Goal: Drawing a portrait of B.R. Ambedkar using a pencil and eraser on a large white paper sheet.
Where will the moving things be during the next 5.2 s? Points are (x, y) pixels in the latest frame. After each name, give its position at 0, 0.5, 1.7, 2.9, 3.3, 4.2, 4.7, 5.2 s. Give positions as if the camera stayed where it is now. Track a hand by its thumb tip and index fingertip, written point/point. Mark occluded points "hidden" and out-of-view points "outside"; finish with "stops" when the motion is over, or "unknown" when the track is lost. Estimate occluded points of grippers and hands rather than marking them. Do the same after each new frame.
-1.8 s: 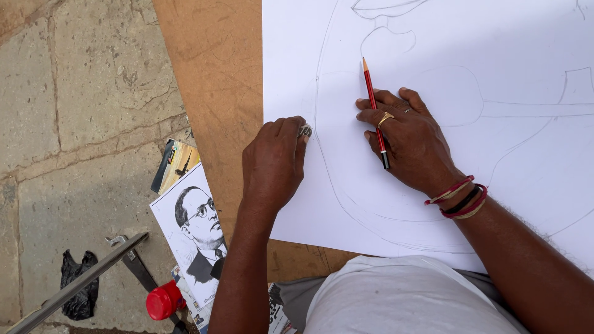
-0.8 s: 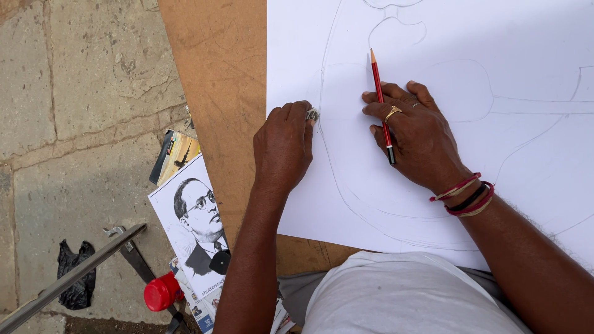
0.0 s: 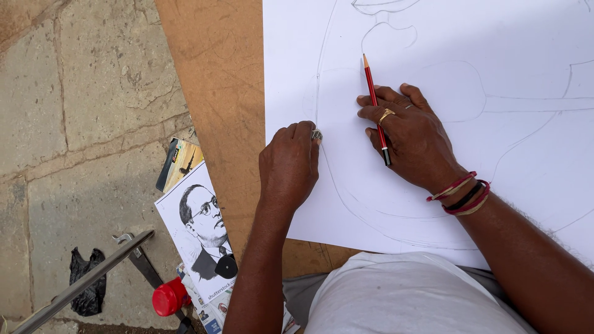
red and black pencil: (376, 109) (375, 111) (376, 110) (322, 233) (339, 63) (343, 28) (348, 36) (348, 28)
small worn white eraser: (316, 135) (311, 115) (313, 111) (234, 171) (254, 171) (261, 164) stops
left hand: (316, 141)/(310, 132) (310, 121)/(306, 111) (312, 117)/(307, 106) (236, 175)/(235, 166) (254, 176)/(253, 165) (262, 170)/(259, 158) stops
right hand: (371, 131)/(362, 115) (370, 131)/(361, 116) (372, 130)/(363, 117) (323, 257)/(309, 233) (320, 93)/(323, 57) (340, 26)/(333, 24) (342, 36)/(338, 35) (344, 26)/(339, 24)

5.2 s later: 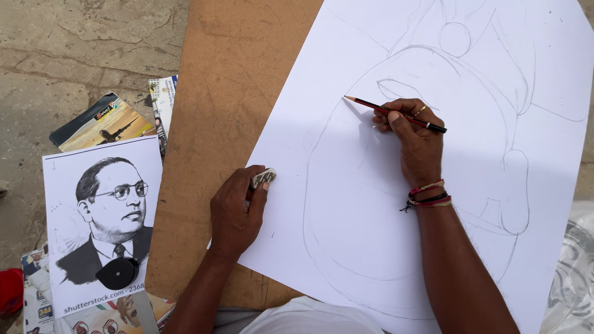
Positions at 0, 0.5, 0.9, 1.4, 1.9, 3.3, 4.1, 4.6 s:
red and black pencil: (395, 113) (401, 112) (389, 121) (384, 123) (388, 119) (404, 101) (417, 88) (417, 88)
right hand: (394, 111)/(390, 107) (402, 112)/(395, 108) (390, 121)/(386, 116) (384, 123)/(378, 119) (388, 119)/(383, 114) (401, 103)/(397, 98) (413, 89)/(409, 86) (416, 85)/(412, 81)

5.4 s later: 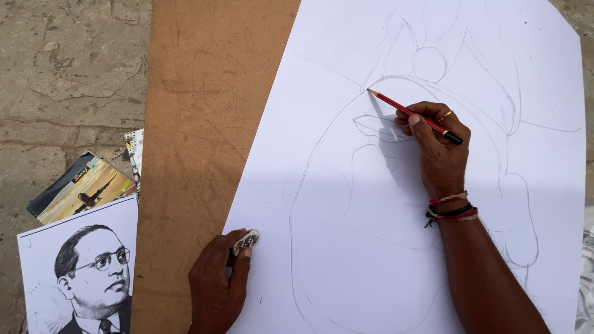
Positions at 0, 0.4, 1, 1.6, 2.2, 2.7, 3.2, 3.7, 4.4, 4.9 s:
red and black pencil: (414, 115) (428, 110) (372, 166) (368, 173) (365, 182) (364, 182) (363, 186) stops
right hand: (415, 112)/(412, 108) (425, 108)/(422, 105) (376, 165)/(371, 161) (370, 172)/(364, 167) (366, 180)/(361, 175) (365, 181)/(359, 175) (363, 184)/(358, 179) (363, 183)/(359, 177) (362, 186)/(357, 180) (362, 188)/(357, 182)

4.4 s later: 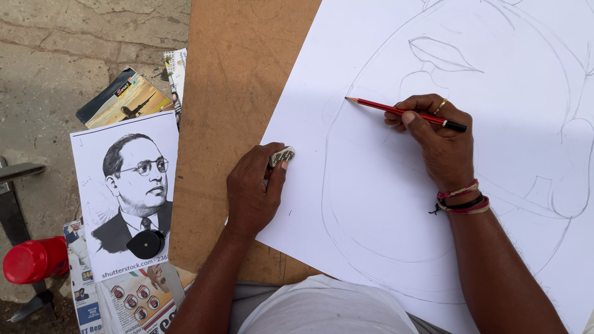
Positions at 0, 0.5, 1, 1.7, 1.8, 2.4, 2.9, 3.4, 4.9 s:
red and black pencil: (406, 113) (405, 116) (410, 105) (404, 121) (403, 123) (398, 133) (393, 140) (390, 146) hidden
large white paper sheet with portrait sketch: (457, 110) (457, 110) (457, 110) (457, 110) (457, 110) (457, 110) (457, 110) (457, 110) (484, 104)
right hand: (405, 112)/(400, 108) (405, 115)/(399, 110) (411, 103)/(406, 98) (405, 119)/(399, 115) (404, 121)/(398, 118) (398, 133)/(392, 128) (392, 140)/(386, 134) (389, 145)/(384, 141) outside

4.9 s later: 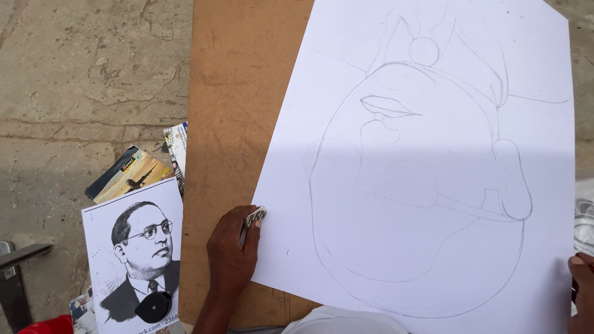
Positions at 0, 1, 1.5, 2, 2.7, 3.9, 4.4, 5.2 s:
red and black pencil: hidden hidden (558, 252) outside (511, 150) (520, 154) (535, 211) (527, 235)
small worn white eraser: (256, 215) (460, 284) (458, 282) (302, 196) (387, 253) (172, 214) (171, 263) (170, 263)
large white paper sheet with portrait sketch: (422, 142) (407, 79) (365, 103) (396, 122) (366, 94) (353, 119) (354, 142) (354, 145)
left hand: (253, 221)/(251, 209) (457, 287)/(456, 283) (457, 291)/(459, 281) (301, 200)/(304, 191) (386, 255)/(389, 249) (172, 220)/(166, 209) (172, 264)/(173, 256) (170, 264)/(173, 256)

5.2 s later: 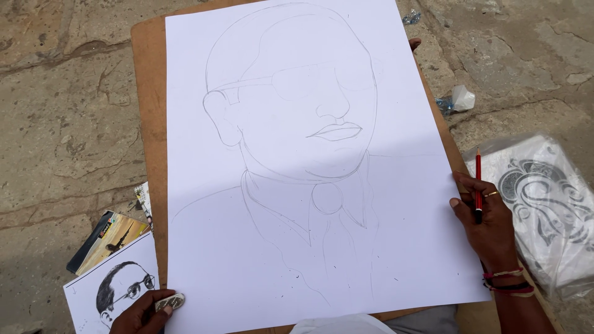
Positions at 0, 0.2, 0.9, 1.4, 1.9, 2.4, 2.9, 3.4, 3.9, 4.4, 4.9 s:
red and black pencil: (479, 186) (478, 194) (479, 192) (457, 181) (345, 227) (395, 191) (363, 183) (378, 146) (367, 143) (362, 142) (354, 142)
small worn white eraser: (170, 302) (173, 300) (170, 286) (138, 246) (178, 238) (108, 214) (231, 194) (256, 212) stops
large white paper sheet with portrait sketch: (311, 147) (314, 147) (314, 141) (306, 106) (260, 112) (268, 135) (270, 116) (255, 119) stops
left hand: (169, 304)/(172, 296) (172, 301)/(172, 293) (170, 289)/(171, 280) (136, 250)/(134, 238) (182, 243)/(178, 232) (108, 218)/(108, 210) (229, 195)/(229, 185) (256, 218)/(254, 205) stops
right hand: (452, 202)/(460, 181) (454, 209)/(459, 190) (456, 207)/(461, 189) (434, 189)/(440, 174) (333, 247)/(335, 221) (381, 224)/(378, 198) (351, 203)/(346, 184) (373, 143)/(369, 143) (362, 142)/(359, 140) (356, 141)/(353, 139) (347, 141)/(344, 140)

